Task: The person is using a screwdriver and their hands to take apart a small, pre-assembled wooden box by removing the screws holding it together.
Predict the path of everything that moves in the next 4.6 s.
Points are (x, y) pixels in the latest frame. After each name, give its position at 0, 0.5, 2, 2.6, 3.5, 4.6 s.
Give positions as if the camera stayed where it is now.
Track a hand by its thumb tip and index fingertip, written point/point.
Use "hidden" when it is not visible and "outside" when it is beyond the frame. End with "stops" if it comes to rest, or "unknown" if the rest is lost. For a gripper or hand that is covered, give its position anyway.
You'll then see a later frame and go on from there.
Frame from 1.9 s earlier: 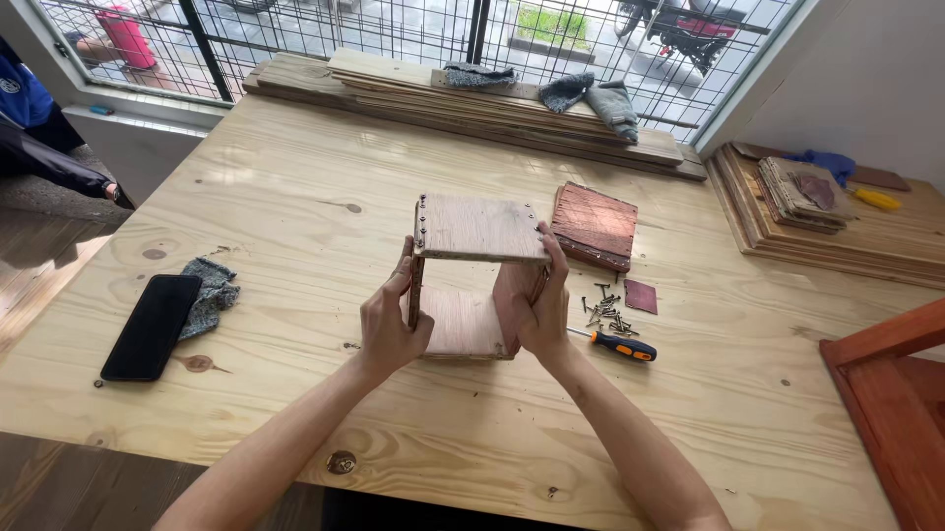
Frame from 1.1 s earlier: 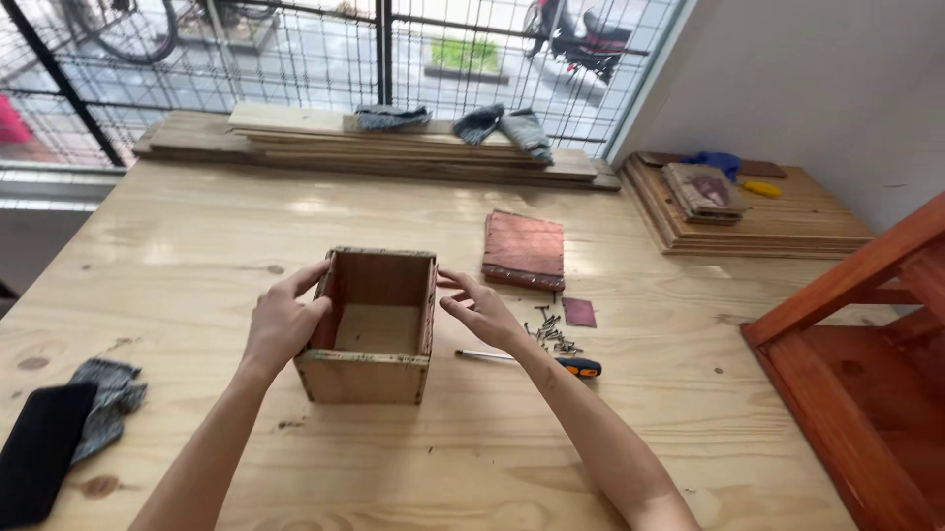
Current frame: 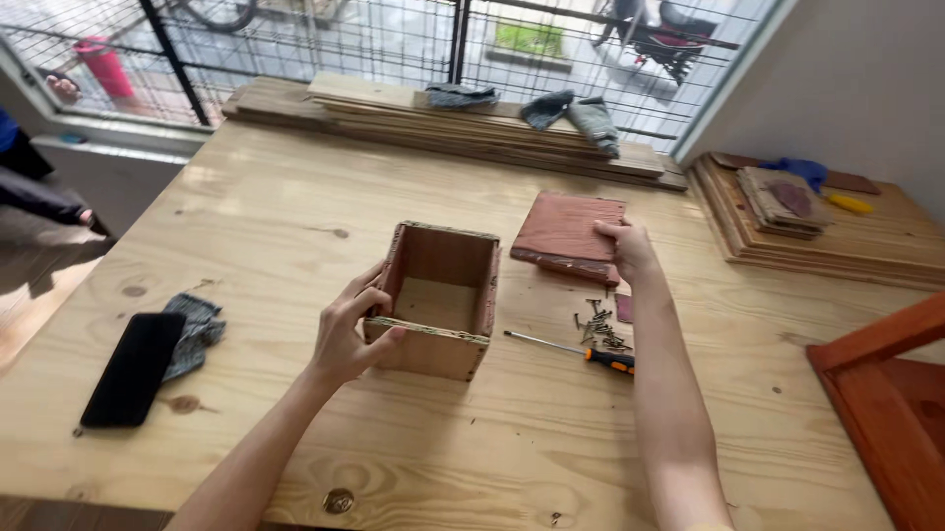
open plywood box frame: (434, 299) (474, 351) (473, 355) (475, 354) (468, 355) (474, 348)
reddish wood panel with dark edges: (569, 230) (495, 291) (478, 298) (478, 298) (484, 301) (476, 291)
left hand: (407, 332)/(387, 313) (425, 357)/(418, 274) (441, 361)/(439, 287) (453, 370)/(441, 293) (451, 367)/(436, 304) (469, 361)/(466, 333)
right hand: (589, 225)/(598, 215) (537, 266)/(554, 225) (532, 266)/(520, 236) (527, 269)/(517, 237) (574, 314)/(579, 295) (530, 351)/(524, 352)

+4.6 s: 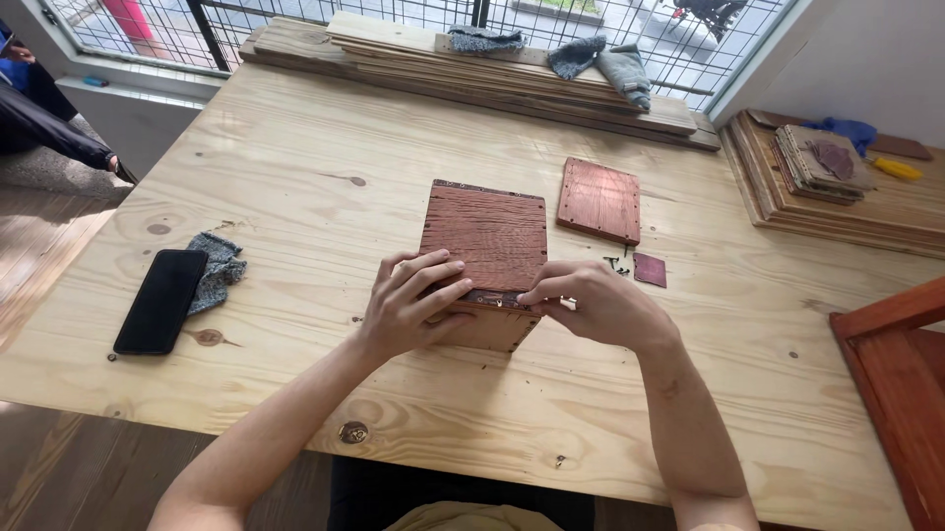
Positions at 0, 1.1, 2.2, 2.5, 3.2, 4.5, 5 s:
small dark screw: hidden hidden hidden hidden hidden (608, 260) (565, 222)
left hand: (476, 315)/(473, 286) (476, 296)/(472, 278) (477, 300)/(473, 280) (475, 301)/(457, 256) (445, 285)/(427, 235) (455, 300)/(433, 239) (460, 297)/(436, 238)
right hand: (536, 306)/(530, 307) (531, 301)/(532, 298) (524, 304)/(533, 301) (525, 307)/(538, 297) (528, 316)/(529, 276) (614, 260)/(609, 252) (577, 229)/(571, 216)

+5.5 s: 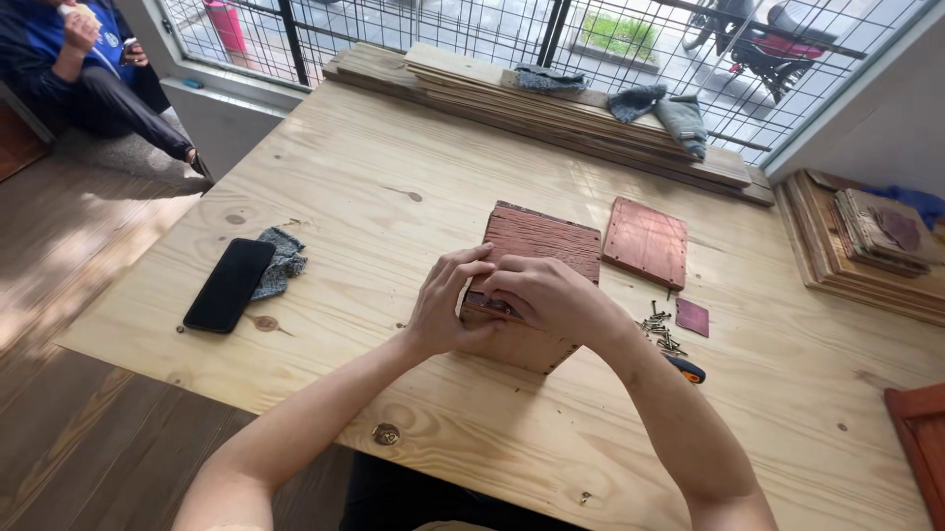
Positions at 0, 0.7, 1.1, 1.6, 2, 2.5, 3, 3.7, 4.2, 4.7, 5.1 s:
black and orange screwdriver: (678, 366) (678, 366) (678, 366) (678, 366) (678, 366) (678, 366) (678, 366) (649, 354) (739, 304) (696, 216) (662, 211)
small dark screw: hidden hidden hidden hidden hidden (646, 285) (542, 312) (553, 307) (553, 307) (546, 307) (543, 311)
left hand: (507, 328)/(492, 267) (493, 244)/(497, 209) (501, 248)/(496, 215) (500, 238)/(498, 210) (498, 230)/(502, 207) (479, 264)/(487, 235) (509, 320)/(509, 273) (514, 317)/(514, 276) (520, 314)/(519, 276) (545, 310)/(541, 308) (543, 313)/(539, 313)
right hand: (494, 295)/(493, 295) (493, 303)/(493, 297) (494, 301)/(498, 301) (600, 281)/(595, 272) (676, 299)/(673, 293) (642, 295)/(644, 283) (546, 321)/(537, 313) (676, 380)/(679, 354) (721, 320)/(739, 287) (776, 199)/(807, 148) (724, 185)/(750, 129)

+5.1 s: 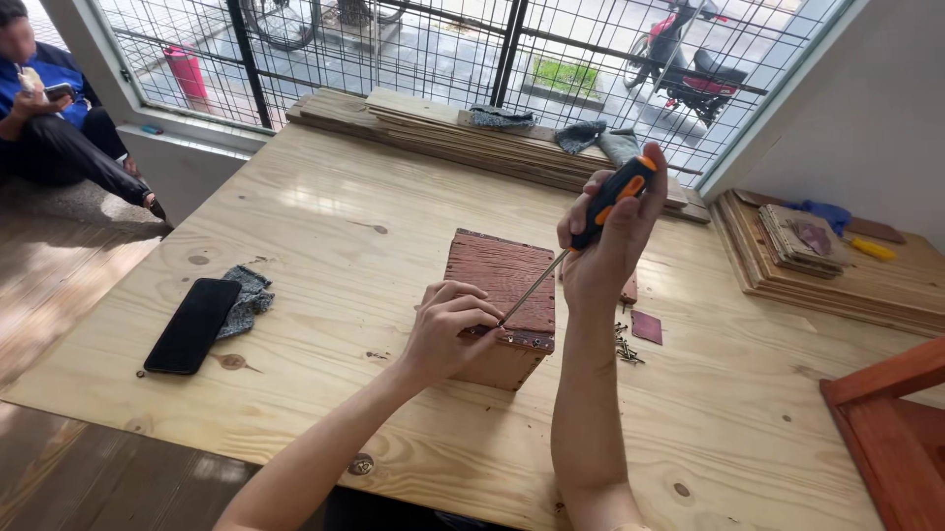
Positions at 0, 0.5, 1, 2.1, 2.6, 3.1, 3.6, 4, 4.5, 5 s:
black and orange screwdriver: (594, 226) (557, 206) (547, 218) (565, 230) (548, 230) (544, 226) (531, 230) (539, 221) stops
left hand: (501, 329)/(497, 328) (499, 331)/(497, 330) (498, 334)/(499, 329) (483, 349)/(482, 299) (483, 346)/(483, 299) (482, 346)/(484, 299) (483, 346)/(484, 299) (486, 342)/(482, 300) (488, 336)/(480, 303) (490, 334)/(478, 303)
right hand: (641, 200)/(658, 152) (542, 204)/(550, 169) (574, 213)/(522, 202) (586, 220)/(539, 203) (579, 221)/(535, 196) (569, 219)/(531, 208) (557, 216)/(519, 191) (546, 221)/(520, 191) (553, 219)/(520, 195) (548, 218)/(530, 194)

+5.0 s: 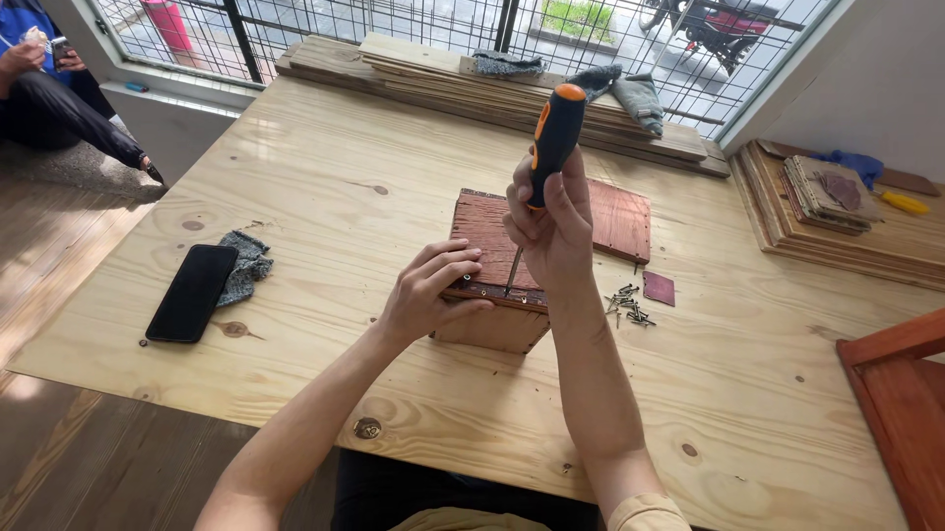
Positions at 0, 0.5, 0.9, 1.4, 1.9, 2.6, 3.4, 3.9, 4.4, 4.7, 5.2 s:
black and orange screwdriver: (542, 180) (552, 182) (538, 191) (629, 173) (642, 197) (641, 202) (628, 216) (633, 195) (629, 196) (621, 197) (614, 195)
left hand: (493, 300)/(481, 267) (487, 288)/(473, 280) (483, 282)/(469, 284) (498, 302)/(466, 288) (499, 301)/(466, 289) (500, 300)/(469, 287) stops
right hand: (556, 175)/(536, 147) (578, 172)/(530, 161) (557, 183)/(528, 157) (643, 171)/(627, 136) (649, 181)/(611, 175) (657, 198)/(622, 173) (669, 206)/(633, 169) (672, 195)/(617, 165) (668, 189)/(612, 155) (658, 188)/(598, 161) (649, 188)/(592, 165)

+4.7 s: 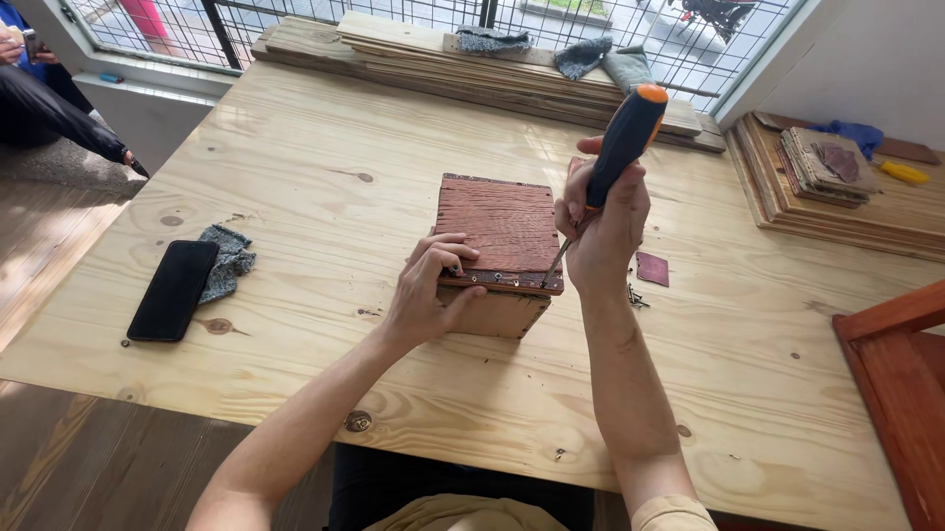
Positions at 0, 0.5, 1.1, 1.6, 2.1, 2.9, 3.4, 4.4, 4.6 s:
black and orange screwdriver: (607, 178) (600, 177) (604, 179) (584, 169) (569, 168) (559, 175) (547, 178) (543, 165) (525, 171)
left hand: (487, 286)/(458, 276) (487, 287)/(460, 277) (485, 288)/(458, 279) (484, 288)/(457, 279) (484, 289)/(455, 281) (481, 295)/(456, 282) (476, 294)/(455, 282) (483, 291)/(488, 280) (483, 292)/(488, 280)
right hand: (644, 168)/(582, 141) (635, 168)/(576, 145) (615, 172)/(600, 151) (625, 161)/(580, 128) (602, 161)/(559, 131) (592, 170)/(546, 139) (571, 174)/(544, 150) (570, 149)/(521, 135) (555, 150)/(514, 141)

